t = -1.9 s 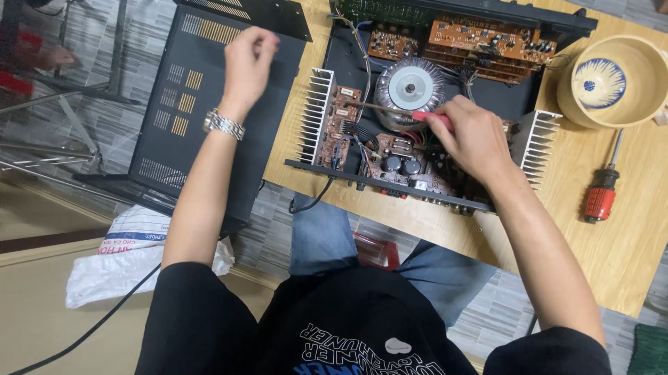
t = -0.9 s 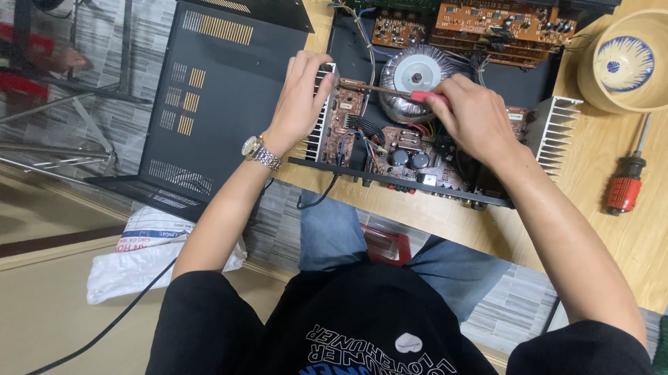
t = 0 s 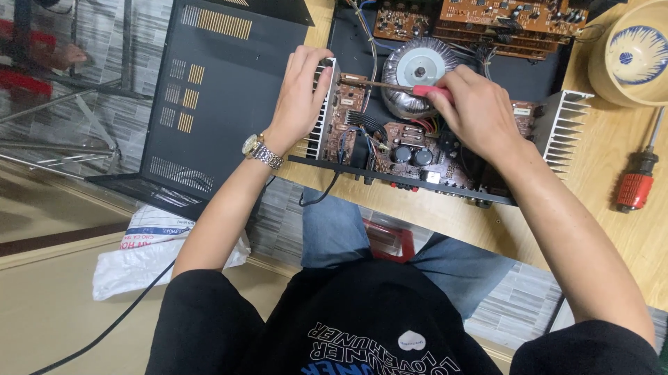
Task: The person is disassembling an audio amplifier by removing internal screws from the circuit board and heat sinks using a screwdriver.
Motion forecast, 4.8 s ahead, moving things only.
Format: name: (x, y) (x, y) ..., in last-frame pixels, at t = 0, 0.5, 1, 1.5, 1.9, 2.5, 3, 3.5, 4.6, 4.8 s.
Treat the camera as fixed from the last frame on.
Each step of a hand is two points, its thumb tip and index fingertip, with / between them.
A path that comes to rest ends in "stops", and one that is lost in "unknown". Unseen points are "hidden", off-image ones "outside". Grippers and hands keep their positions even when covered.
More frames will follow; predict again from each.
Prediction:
left hand: (326, 68)/(332, 57) (326, 68)/(334, 59) (326, 68)/(335, 58) (377, 85)/(380, 91) (377, 81)/(376, 89) (328, 42)/(339, 66) (330, 42)/(337, 67) (330, 42)/(337, 65) (334, 96)/(306, 68) (338, 122)/(307, 78)
right hand: (430, 93)/(444, 94) (423, 92)/(446, 93) (418, 100)/(437, 90) (423, 99)/(433, 90) (438, 92)/(458, 93) (429, 97)/(451, 105) (420, 94)/(456, 101) (427, 97)/(442, 95) (428, 90)/(444, 90) (426, 99)/(436, 99)

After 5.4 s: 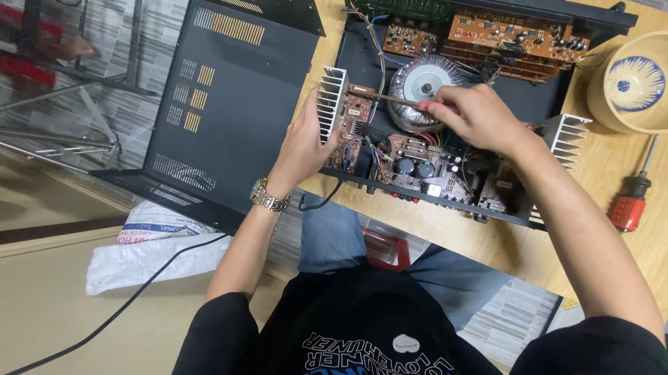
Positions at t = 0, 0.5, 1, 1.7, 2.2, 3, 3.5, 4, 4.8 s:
pink-handled long screwdriver: (412, 103) (410, 109) (411, 102) (412, 105) (411, 105) (411, 106) (437, 116) (595, 245) (578, 237)
left hand: (335, 133)/(319, 84) (336, 133)/(319, 85) (335, 131)/(319, 87) (336, 132)/(319, 86) (335, 133)/(319, 86) (338, 133)/(321, 86) (338, 133)/(322, 88) (339, 129)/(322, 86) (339, 129)/(322, 97)
right hand: (427, 106)/(436, 115) (425, 120)/(435, 116) (427, 112)/(438, 108) (420, 108)/(430, 111) (425, 109)/(427, 110) (421, 108)/(431, 113) (450, 125)/(462, 121) (596, 257)/(600, 264) (576, 246)/(588, 251)

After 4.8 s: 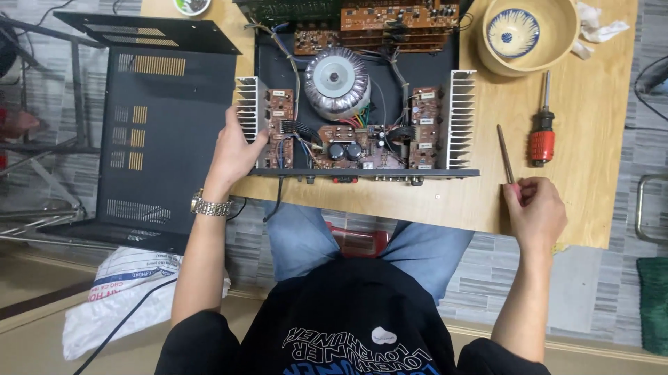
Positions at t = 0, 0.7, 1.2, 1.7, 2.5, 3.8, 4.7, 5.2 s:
pink-handled long screwdriver: (510, 178) (513, 178) (433, 159) (334, 134) (319, 135) stops
left hand: (265, 130)/(244, 105) (249, 117)/(228, 94) (219, 121)/(214, 102) (248, 145)/(228, 119) (257, 135)/(235, 108) (257, 135)/(237, 107) (257, 134)/(237, 109) (257, 138)/(238, 114)
right hand: (511, 187)/(522, 189) (513, 187)/(521, 190) (551, 161)/(538, 147) (345, 137)/(352, 142) (332, 138)/(333, 135) stops

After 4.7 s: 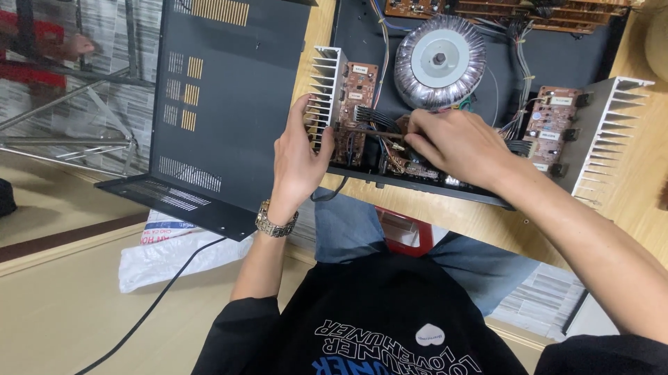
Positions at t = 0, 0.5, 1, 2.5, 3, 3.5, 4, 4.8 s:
pink-handled long screwdriver: (399, 135) (400, 134) (412, 139) (424, 145) (426, 146) (423, 144) (421, 147) (422, 141)
left hand: (328, 127)/(309, 93) (326, 131)/(308, 98) (403, 144)/(404, 142) (463, 169)/(454, 163) (436, 159)/(443, 159) (443, 157)/(446, 155) (436, 154)/(446, 152) (442, 152)/(447, 152)
right hand: (415, 141)/(420, 144) (416, 140)/(423, 139) (422, 136)/(424, 130) (454, 171)/(467, 160) (449, 171)/(473, 155) (453, 162)/(469, 161) (447, 168)/(467, 159) (457, 156)/(472, 157)

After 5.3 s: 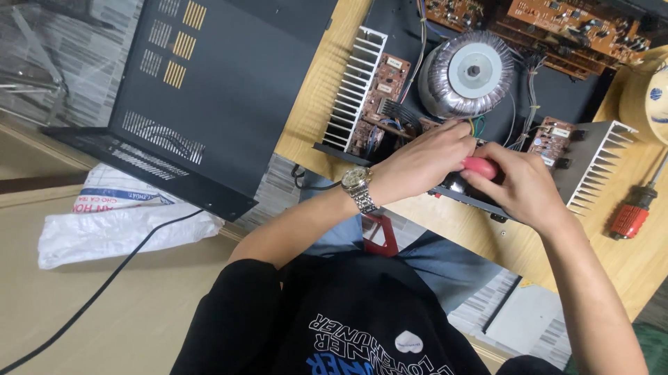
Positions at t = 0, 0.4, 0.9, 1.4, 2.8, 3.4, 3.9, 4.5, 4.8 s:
pink-handled long screwdriver: (439, 149) (442, 150) (440, 150) (432, 150) (437, 140) (433, 142) (439, 138) (635, 248) (602, 222)
left hand: (463, 164)/(459, 162) (470, 164)/(460, 160) (461, 164)/(464, 136) (357, 89)/(350, 73) (361, 89)/(350, 67) (363, 87)/(349, 72) (363, 88)/(348, 73) (385, 117)/(354, 67) (374, 120)/(358, 52)
right hand: (465, 176)/(474, 164) (465, 174)/(474, 158) (463, 171)/(475, 182) (464, 168)/(478, 171) (459, 138)/(477, 166) (453, 155)/(464, 156) (459, 144)/(468, 144) (634, 256)/(623, 274) (604, 231)/(596, 246)

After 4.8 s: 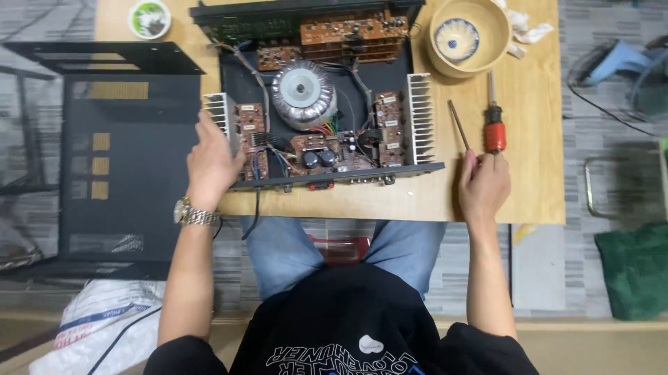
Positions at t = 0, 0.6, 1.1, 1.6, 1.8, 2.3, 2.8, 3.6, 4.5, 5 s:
red and black screwdriver: (494, 114) (494, 115) (536, 113) (345, 137) (312, 141) (293, 146) stops
left hand: (245, 151)/(204, 110) (245, 152)/(202, 115) (243, 150)/(202, 113) (239, 142)/(200, 113) (224, 137)/(206, 123) (224, 139)/(213, 127) stops
right hand: (470, 153)/(477, 167) (481, 137)/(509, 133) (542, 141)/(534, 131) (359, 147)/(354, 131) (325, 149)/(323, 132) (305, 148)/(300, 135) (301, 146)/(297, 137) (296, 143)/(300, 141) (295, 156)/(303, 143) (299, 151)/(303, 131)

